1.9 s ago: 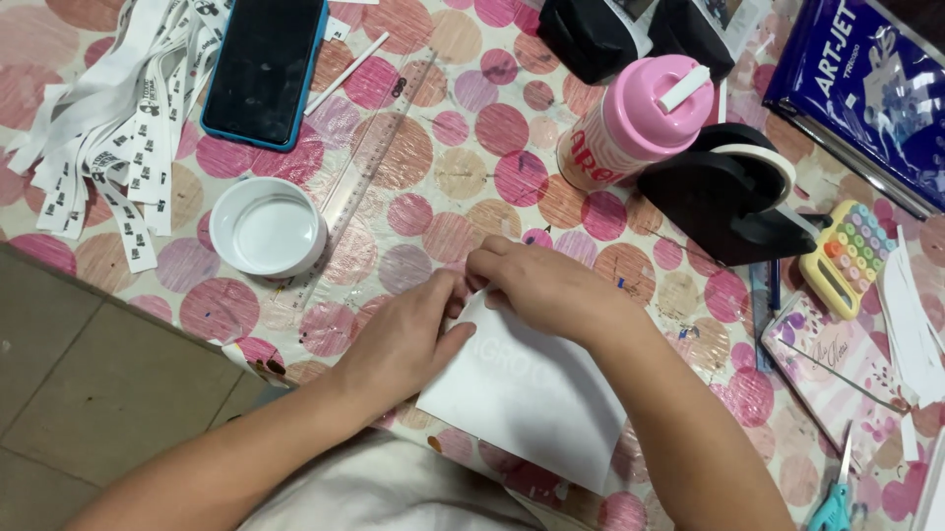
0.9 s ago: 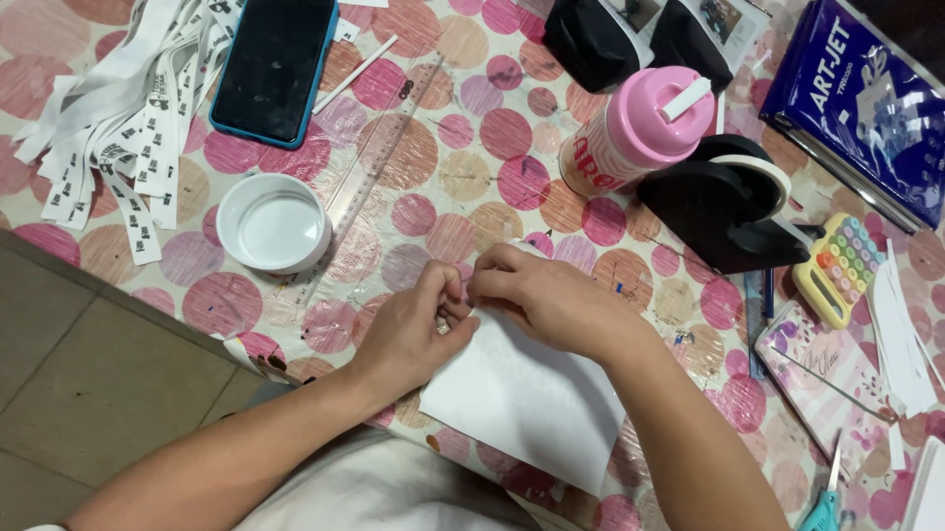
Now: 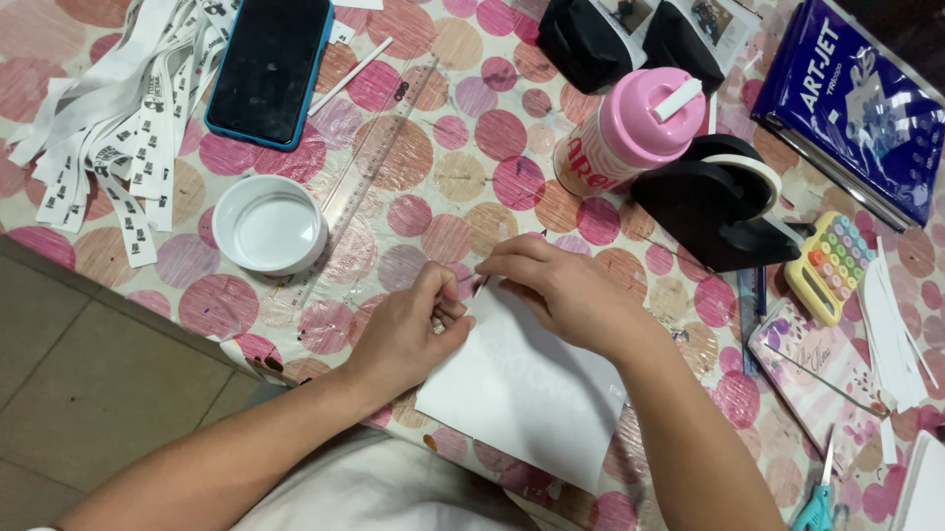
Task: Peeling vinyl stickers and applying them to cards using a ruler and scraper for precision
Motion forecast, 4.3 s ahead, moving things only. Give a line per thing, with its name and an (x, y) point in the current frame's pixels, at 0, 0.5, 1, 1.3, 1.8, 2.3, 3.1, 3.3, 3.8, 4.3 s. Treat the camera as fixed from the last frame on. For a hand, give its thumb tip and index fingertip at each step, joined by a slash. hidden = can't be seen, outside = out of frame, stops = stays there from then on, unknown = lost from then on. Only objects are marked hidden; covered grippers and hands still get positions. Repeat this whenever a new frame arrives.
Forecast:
small piece of clear tape: (471, 280) (679, 299) (647, 402) (636, 403) (640, 400) (633, 402) (623, 407) (612, 406) (611, 403) (602, 403)
left hand: (464, 324)/(449, 299) (468, 326)/(467, 304) (459, 332)/(478, 309) (457, 335)/(476, 313) (464, 334)/(482, 313) (461, 335)/(482, 313) (490, 364)/(485, 324) (490, 363)/(493, 325) (487, 361)/(486, 320) (486, 363)/(482, 321)
right hand: (503, 286)/(482, 272) (684, 306)/(684, 278) (668, 411)/(673, 400) (642, 416)/(646, 414) (648, 411)/(656, 411) (639, 405)/(651, 405) (632, 412)/(636, 420) (613, 407)/(626, 417) (603, 402)/(637, 416) (603, 405)/(623, 416)

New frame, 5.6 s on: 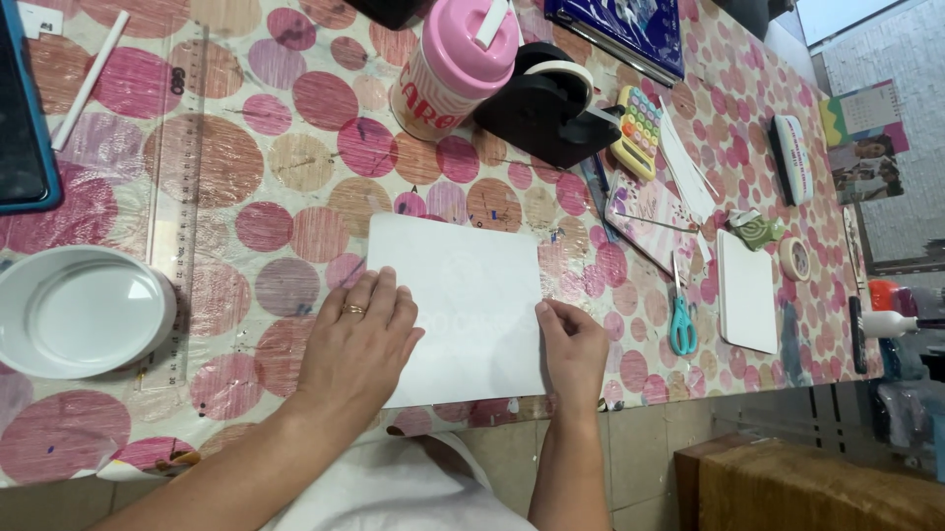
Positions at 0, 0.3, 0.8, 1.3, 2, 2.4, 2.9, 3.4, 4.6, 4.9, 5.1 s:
white printed sheet with grey backing pad: (456, 311) (463, 311) (461, 310) (463, 314) (463, 314) (463, 314) (463, 314) (463, 314) (455, 306) (477, 315) (485, 315)
small piece of clear tape: hidden hidden hidden hidden hidden (619, 121) (615, 163) (404, 246) (414, 238) (443, 230) (458, 229)
left hand: (425, 327)/(404, 292) (425, 328)/(404, 293) (426, 326)/(404, 292) (422, 331)/(405, 292) (576, 117)/(612, 77) (561, 127)/(591, 98) (531, 158)/(579, 96) (370, 328)/(325, 254) (400, 311)/(383, 273) (447, 318)/(432, 285) (466, 328)/(452, 292)
right hand: (542, 306)/(545, 304) (548, 299)/(544, 303) (540, 305)/(539, 313) (557, 306)/(550, 296) (610, 97)/(607, 100) (629, 122)/(628, 133) (619, 162)/(613, 152) (424, 252)/(420, 219) (425, 242)/(428, 219) (438, 246)/(462, 203) (455, 240)/(483, 193)

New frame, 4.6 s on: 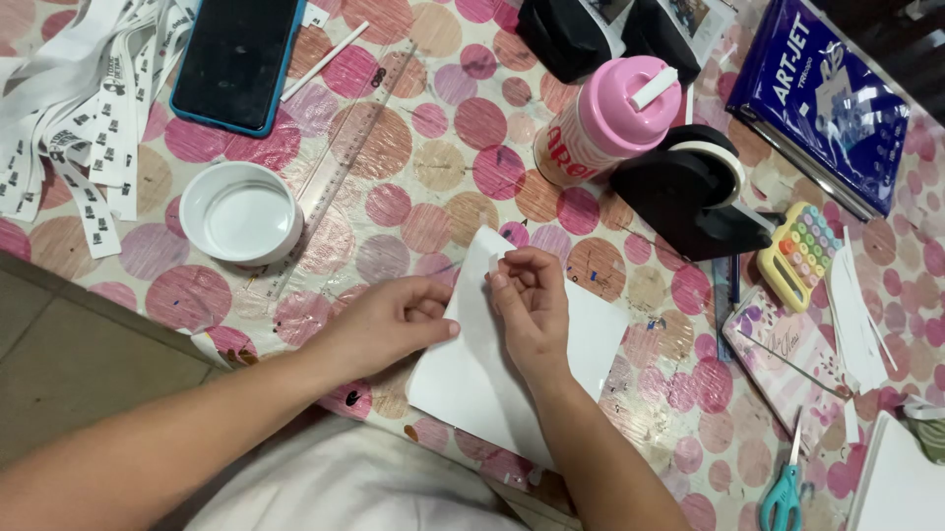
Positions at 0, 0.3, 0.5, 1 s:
white printed sheet with grey backing pad: (505, 351) (519, 367) stops
small piece of clear tape: (492, 270) (520, 273) (535, 277) (532, 307)
left hand: (449, 330)/(453, 291) (485, 353)/(486, 318) (496, 371)/(500, 331) (505, 339)/(507, 304)
right hand: (500, 278)/(512, 258) (509, 285)/(549, 254) (527, 286)/(574, 253) (547, 301)/(595, 268)

